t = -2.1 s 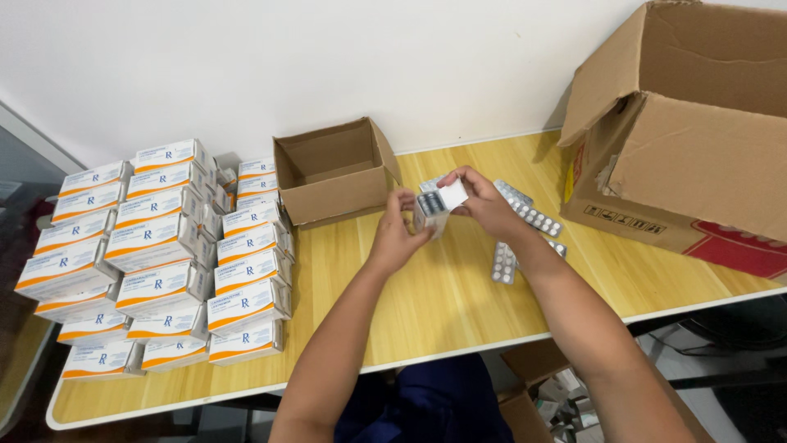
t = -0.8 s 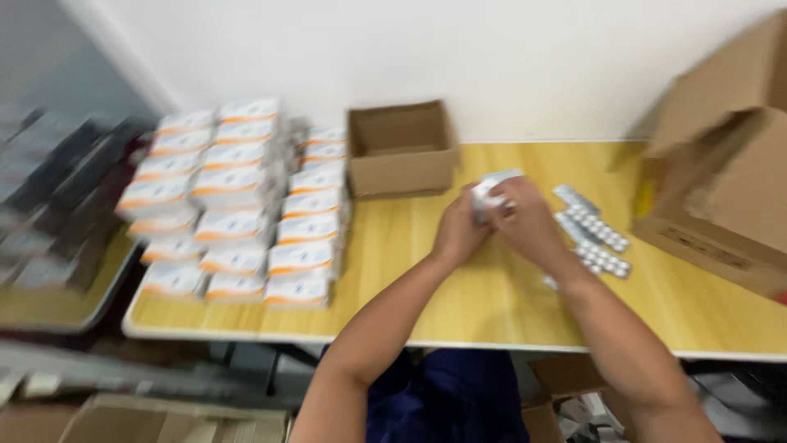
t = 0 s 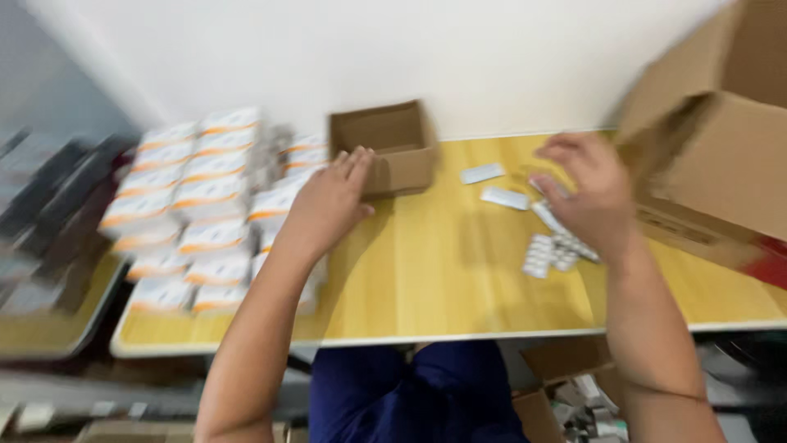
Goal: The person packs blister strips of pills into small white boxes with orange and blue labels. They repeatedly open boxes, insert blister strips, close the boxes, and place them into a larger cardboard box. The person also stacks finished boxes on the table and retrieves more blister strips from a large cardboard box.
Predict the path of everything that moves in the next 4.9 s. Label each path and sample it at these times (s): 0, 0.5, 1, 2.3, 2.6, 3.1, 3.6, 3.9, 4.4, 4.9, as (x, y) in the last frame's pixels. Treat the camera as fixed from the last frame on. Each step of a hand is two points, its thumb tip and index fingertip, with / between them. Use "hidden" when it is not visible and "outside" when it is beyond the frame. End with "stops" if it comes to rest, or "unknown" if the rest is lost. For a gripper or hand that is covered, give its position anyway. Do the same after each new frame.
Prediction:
large brown cardboard box with red print: (713, 141) outside outside (782, 143) stops
bunch of silver blister strips: hidden hidden hidden (440, 190) (441, 189) (458, 201) (459, 202) (453, 206) (441, 202) (467, 208)
left hand: (366, 212)/(365, 153) (640, 278)/(671, 259) (578, 181)/(586, 162) (448, 179)/(455, 177) (454, 186)/(452, 174) (468, 196)/(468, 196) (463, 184)/(469, 188) (460, 189)/(463, 194) (448, 183)/(449, 186) (480, 196)/(475, 193)
right hand: (542, 182)/(550, 164) (687, 310)/(687, 293) (774, 178)/outside (469, 209)/(468, 194) (488, 200)/(495, 173) (542, 190)/(566, 170) (471, 196)/(466, 187) (544, 189)/(561, 174) (483, 212)/(486, 194) (484, 203)/(482, 200)

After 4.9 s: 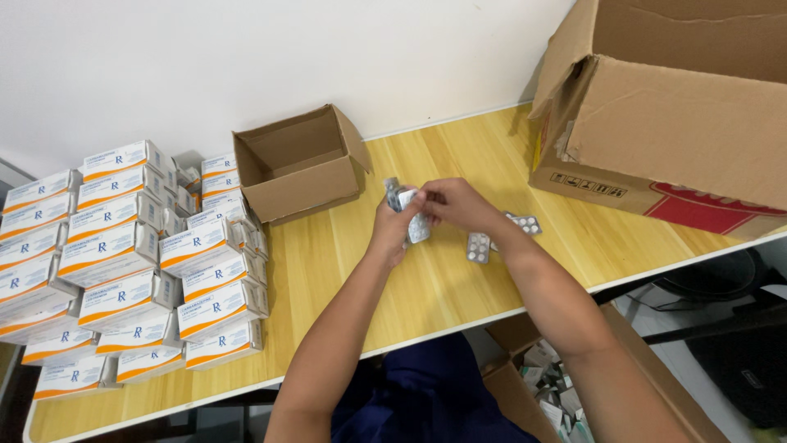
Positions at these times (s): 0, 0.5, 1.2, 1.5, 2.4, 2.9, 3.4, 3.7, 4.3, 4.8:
bunch of silver blister strips: (407, 209) (401, 209) (403, 211) (401, 212) (412, 220) (479, 239) (625, 391) outside (634, 387) (606, 377)
silver blister strip: (478, 247) (478, 247) (480, 231) (483, 226) hidden hidden hidden hidden hidden hidden
silver blister strip: (509, 241) (509, 241) (509, 241) (509, 241) (527, 227) hidden hidden hidden hidden hidden
silver blister strip: (523, 225) (508, 208) hidden hidden hidden hidden hidden hidden hidden hidden
left hand: (417, 195)/(413, 193) (413, 190)/(412, 192) (414, 195)/(415, 197) (414, 194)/(413, 194) (428, 203)/(427, 201) (489, 223)/(491, 227) (647, 376)/(647, 374) outside (657, 400)/(649, 390) (625, 384)/(615, 375)
right hand: (423, 201)/(421, 199) (507, 209)/(511, 198) (474, 247)/(473, 231) (496, 233)/(474, 210) (518, 235)/(529, 224) (482, 268)/(489, 244) (602, 433)/(638, 343) outside/(721, 426) outside outside

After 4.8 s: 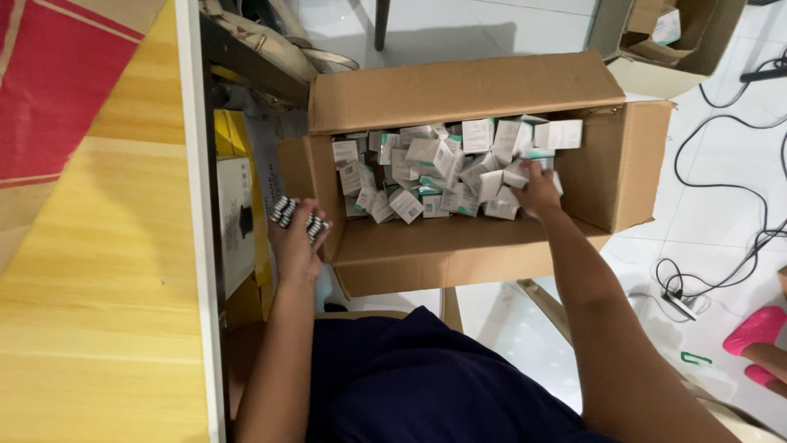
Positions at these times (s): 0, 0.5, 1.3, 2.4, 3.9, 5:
white and orange medicine box: hidden hidden hidden (114, 395) outside outside
bunch of silver blister strips: (299, 219) (341, 227) (344, 230) (220, 319) outside outside
left hand: (310, 201)/(302, 203) (357, 220)/(348, 215) (359, 226)/(351, 213) (264, 311)/(232, 284) outside outside
right hand: (510, 190)/(524, 162) (420, 252)/(416, 214) (390, 243)/(377, 221) (328, 239)/(321, 249) outside outside

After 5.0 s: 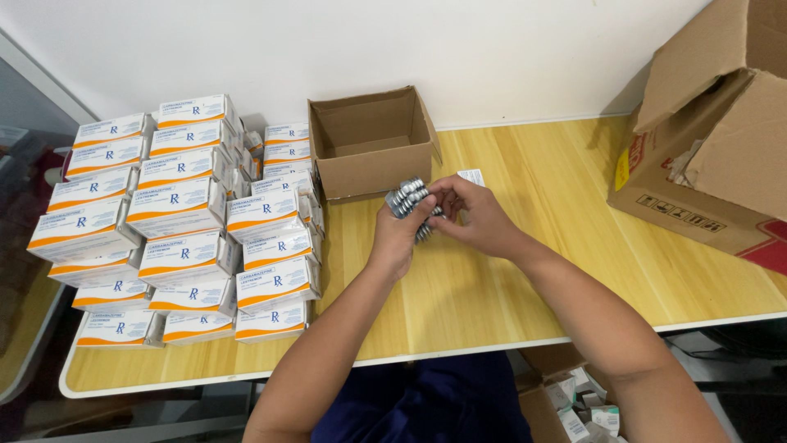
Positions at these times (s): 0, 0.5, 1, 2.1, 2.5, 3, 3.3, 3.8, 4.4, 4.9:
white and orange medicine box: (471, 182) (471, 182) (471, 182) (471, 176) (473, 173) (466, 172) (476, 170) (482, 170) (473, 174) (476, 191)
bunch of silver blister strips: (413, 207) (414, 206) (481, 152) (493, 163) (495, 168) (481, 180) (478, 191) (503, 164) (478, 187) (487, 191)
left hand: (430, 198)/(423, 192) (427, 197)/(424, 195) (488, 173)/(479, 152) (448, 185)/(440, 153) (451, 180)/(446, 154) (441, 172)/(443, 159) (434, 170)/(435, 155) (439, 170)/(438, 145) (450, 178)/(446, 153) (429, 172)/(435, 155)
right hand: (430, 222)/(429, 193) (421, 239)/(423, 194) (476, 168)/(498, 143) (509, 167)/(487, 150) (514, 170)/(490, 147) (486, 187)/(478, 163) (482, 192)/(467, 178) (528, 162)/(486, 153) (484, 187)/(473, 177) (477, 188)/(475, 175)

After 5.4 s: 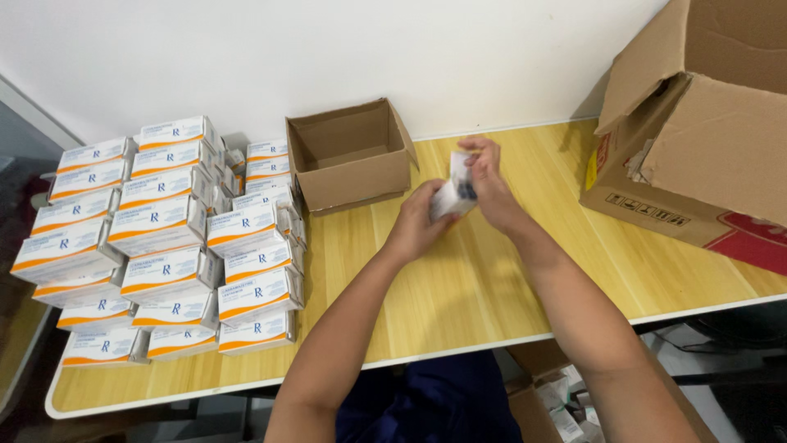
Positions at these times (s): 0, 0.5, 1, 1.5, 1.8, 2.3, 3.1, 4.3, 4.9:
white and orange medicine box: (453, 194) (446, 200) (442, 202) (440, 202) (427, 181) (263, 153) hidden hidden (250, 187)
left hand: (457, 216)/(446, 185) (447, 212)/(441, 185) (443, 212)/(427, 184) (445, 215)/(431, 182) (443, 200)/(415, 148) (244, 157)/(254, 142) outside outside outside
right hand: (479, 160)/(463, 148) (455, 166)/(450, 160) (453, 194)/(452, 188) (446, 208)/(448, 194) (459, 173)/(454, 161) (423, 206)/(419, 184) (289, 310)/(285, 302) outside outside

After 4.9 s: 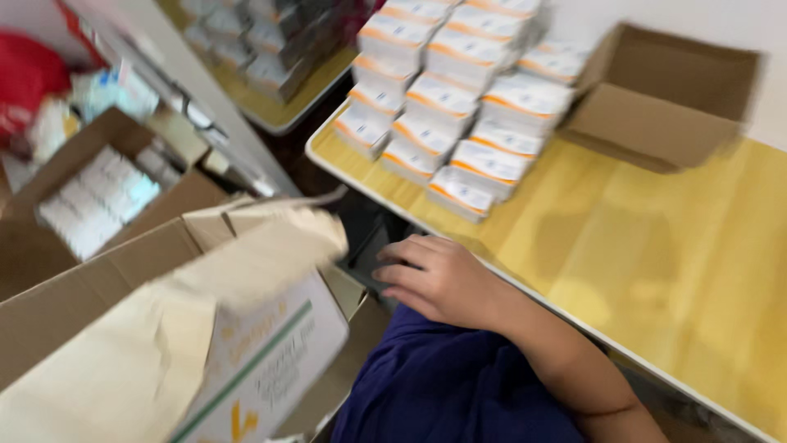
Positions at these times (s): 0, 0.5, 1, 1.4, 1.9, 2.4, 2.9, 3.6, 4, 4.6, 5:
white and orange medicine box: (526, 101) (526, 101) (526, 101) (526, 101) (526, 101) (544, 88) (710, 147) outside outside outside outside
A4 paper carton with white and green print: (172, 332) (562, 261) outside outside outside stops
left hand: (36, 292)/(61, 265) outside outside outside outside (540, 108)/(570, 79) (657, 162)/(716, 110) outside outside outside outside
right hand: (391, 295)/(385, 274) outside outside outside unknown

